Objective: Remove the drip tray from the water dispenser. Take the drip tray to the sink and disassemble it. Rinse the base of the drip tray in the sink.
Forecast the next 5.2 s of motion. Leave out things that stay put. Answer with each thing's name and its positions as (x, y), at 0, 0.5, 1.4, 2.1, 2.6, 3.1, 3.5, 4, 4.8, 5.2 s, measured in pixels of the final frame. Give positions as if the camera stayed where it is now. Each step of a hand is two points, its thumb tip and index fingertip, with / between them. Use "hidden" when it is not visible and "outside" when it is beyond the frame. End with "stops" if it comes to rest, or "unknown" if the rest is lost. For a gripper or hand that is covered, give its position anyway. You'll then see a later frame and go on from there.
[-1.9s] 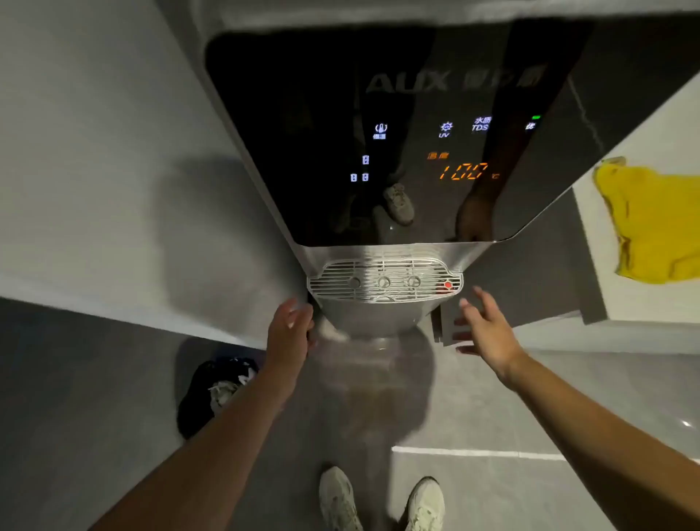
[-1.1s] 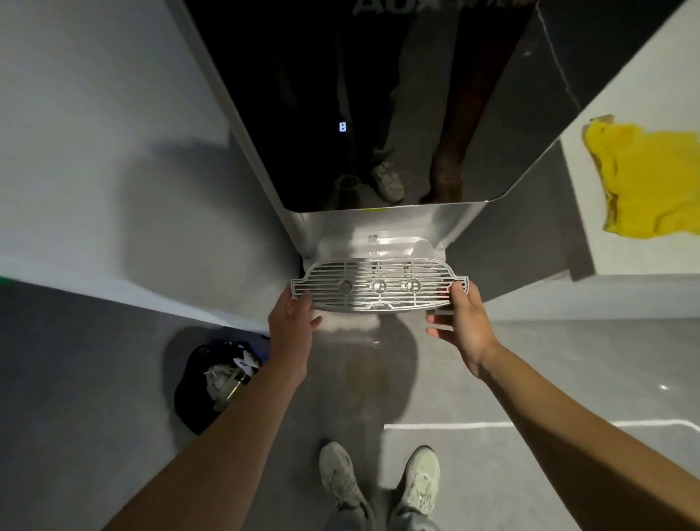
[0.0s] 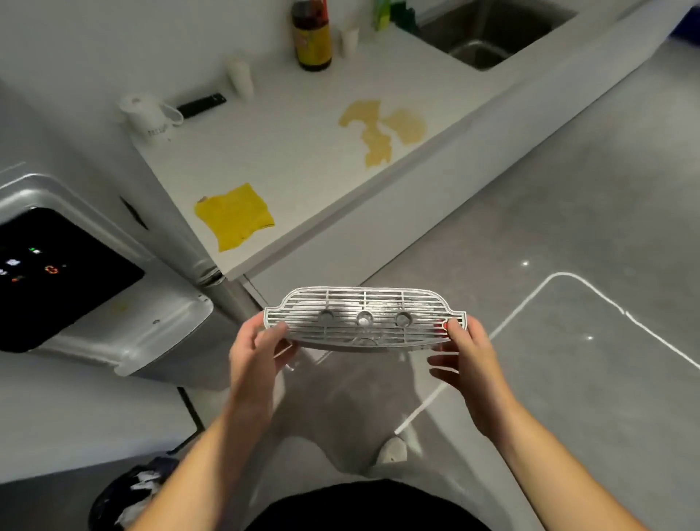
gray drip tray base: (365, 330) (505, 242) (606, 83) (578, 18) outside outside (500, 3) (495, 4) (491, 4) outside
slotted drip tray grid: (365, 317) (527, 215) (650, 26) outside outside outside outside outside outside outside
left hand: (283, 328)/(285, 316) (432, 223)/(432, 220) (550, 77)/(540, 79) (533, 22)/(528, 18) (522, 3)/(512, 9) outside (479, 6)/(477, 13) (472, 11)/(475, 10) (473, 4)/(471, 11) outside
right hand: (448, 321)/(437, 321) (588, 254)/(573, 257) (670, 84)/(658, 89) (626, 10)/(615, 19) outside outside outside outside outside outside

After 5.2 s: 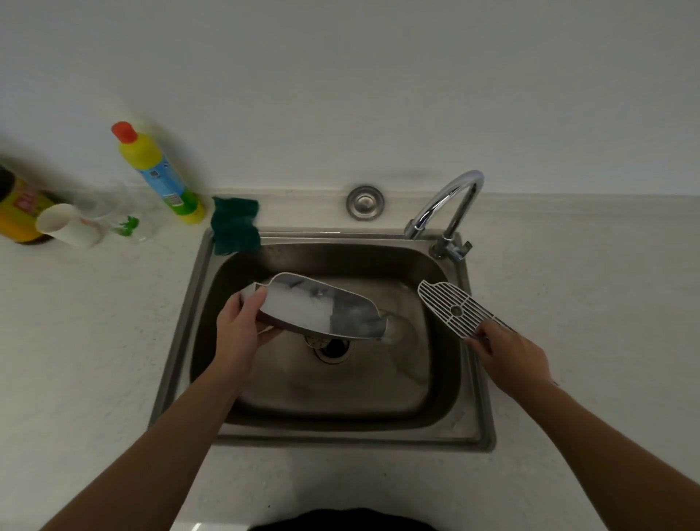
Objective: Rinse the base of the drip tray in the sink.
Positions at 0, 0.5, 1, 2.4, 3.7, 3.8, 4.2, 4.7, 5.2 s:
gray drip tray base: (319, 308) (321, 292) (324, 300) (364, 273) (381, 271) (374, 269) (374, 288) (375, 280) (376, 275)
slotted drip tray grid: (468, 317) (474, 319) (479, 326) (499, 319) stops
left hand: (263, 292)/(260, 289) (306, 291)/(294, 266) (325, 326)/(316, 273) (284, 267)/(305, 269) (311, 252)/(307, 244) (300, 257)/(301, 251) (301, 311)/(311, 317) (304, 289)/(301, 266) (306, 301)/(311, 289)
right hand: (468, 341)/(479, 343) (475, 344)/(488, 343) (483, 348)/(494, 347) (459, 251)/(464, 257) (455, 282)/(443, 285) (446, 273)/(441, 280) (443, 245)/(441, 262) (452, 288)/(452, 263) (453, 259)/(450, 240)

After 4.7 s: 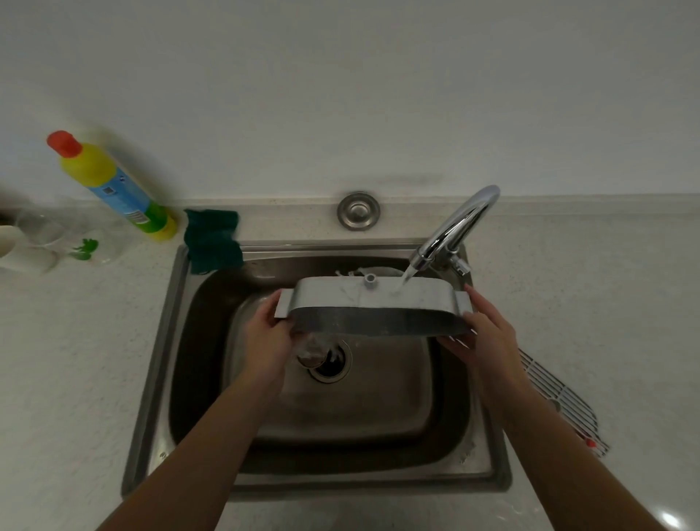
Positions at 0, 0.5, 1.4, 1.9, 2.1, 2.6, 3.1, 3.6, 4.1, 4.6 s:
gray drip tray base: (374, 305) (376, 301) (369, 306) (360, 313) (357, 307) (338, 299) (311, 272) (319, 319) (278, 329) (155, 336)
slotted drip tray grid: (551, 394) (551, 394) (551, 394) (551, 394) (551, 394) (551, 394) (551, 394) (551, 394) (513, 402) (352, 419)
left hand: (294, 317)/(290, 290) (297, 331)/(302, 315) (276, 322)/(281, 316) (282, 309)/(270, 276) (291, 317)/(273, 287) (291, 308)/(282, 290) (308, 301)/(283, 258) (319, 357)/(310, 294) (229, 329)/(219, 314) (97, 379)/(109, 377)
right hand: (461, 315)/(461, 286) (463, 284)/(459, 261) (444, 295)/(449, 262) (407, 359)/(428, 305) (405, 348)/(422, 289) (396, 352)/(405, 293) (430, 314)/(421, 302) (437, 343)/(432, 311) (438, 330)/(444, 324) (437, 348)/(432, 352)

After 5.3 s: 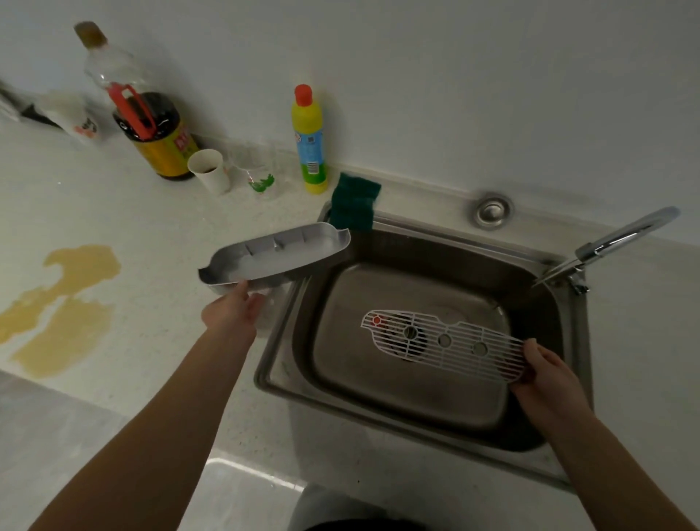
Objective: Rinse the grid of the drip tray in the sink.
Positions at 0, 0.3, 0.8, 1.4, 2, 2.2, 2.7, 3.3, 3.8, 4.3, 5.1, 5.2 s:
slotted drip tray grid: (444, 344) (471, 333) (529, 298) (506, 259) (533, 293) (544, 296) (536, 295) (527, 279) (519, 279) (490, 284) (481, 292) (468, 331)
left hand: (250, 280)/(247, 293) (363, 296)/(365, 296) (445, 269)/(448, 262) (402, 250)/(405, 238) (422, 281)/(428, 274) (446, 264)/(451, 256) (446, 289)/(450, 283) (476, 288)/(484, 301) (441, 290)/(449, 286) (408, 288)/(420, 279) (396, 290)/(399, 281) (393, 314)/(395, 308)
right hand: (524, 342)/(517, 344) (550, 339)/(541, 341) (587, 333)/(575, 329) (561, 282)/(553, 295) (590, 320)/(594, 307) (598, 349)/(600, 338) (593, 325)/(581, 320) (528, 299)/(534, 293) (541, 330)/(539, 317) (565, 308)/(557, 293) (526, 355)/(521, 342) (525, 363)/(519, 348)

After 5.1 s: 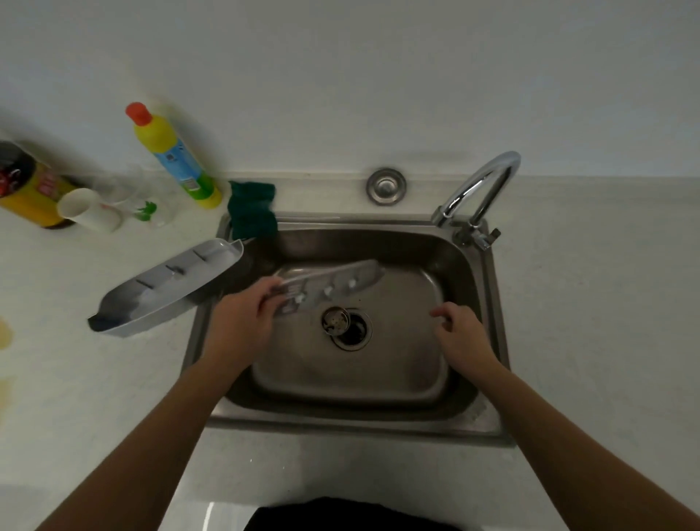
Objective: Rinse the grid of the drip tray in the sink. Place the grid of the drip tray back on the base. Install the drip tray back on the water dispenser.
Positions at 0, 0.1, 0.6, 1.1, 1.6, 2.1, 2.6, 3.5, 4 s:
gray drip tray base: (168, 286) (168, 286) (168, 286) (168, 286) (168, 286) (164, 290) (174, 290) (13, 475) outside
slotted drip tray grid: (327, 286) (327, 322) (301, 331) (173, 281) (165, 283) (167, 283) (175, 283) (15, 459) outside
left hand: (279, 295)/(284, 285) (285, 319)/(289, 312) (222, 342)/(240, 332) (138, 333)/(106, 289) (132, 329)/(105, 289) (131, 326)/(105, 290) (104, 315)/(115, 330) outside outside
right hand: (435, 324)/(431, 312) (435, 333)/(430, 319) (354, 343)/(356, 269) (210, 284)/(226, 234) (200, 281)/(201, 234) (206, 281)/(201, 232) (224, 253)/(237, 250) (106, 391)/(113, 388) outside

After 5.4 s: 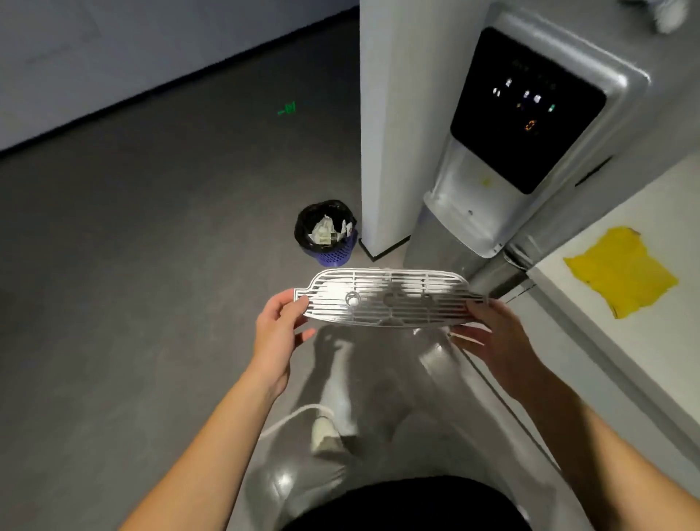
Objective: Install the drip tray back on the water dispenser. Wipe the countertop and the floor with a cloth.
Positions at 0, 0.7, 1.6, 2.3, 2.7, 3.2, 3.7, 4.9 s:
gray drip tray base: (389, 304) (429, 207) (456, 218) (460, 217) (460, 209) (460, 209) (460, 209) hidden
slotted drip tray grid: (389, 298) (431, 203) (458, 216) (463, 214) (464, 207) (464, 207) (464, 207) hidden
yellow cloth: (621, 272) (621, 272) (621, 272) (621, 272) (621, 272) (624, 265) (671, 340) outside
left hand: (304, 300)/(307, 295) (375, 177)/(376, 179) (424, 190)/(425, 196) (430, 188)/(431, 197) (433, 179)/(427, 186) (490, 197)/(492, 200) (623, 256)/(625, 257) outside
right hand: (469, 306)/(461, 304) (484, 230)/(481, 235) (488, 248)/(485, 244) (494, 245)/(487, 241) (485, 237)/(488, 245) (591, 256)/(620, 256) outside/(682, 328) outside

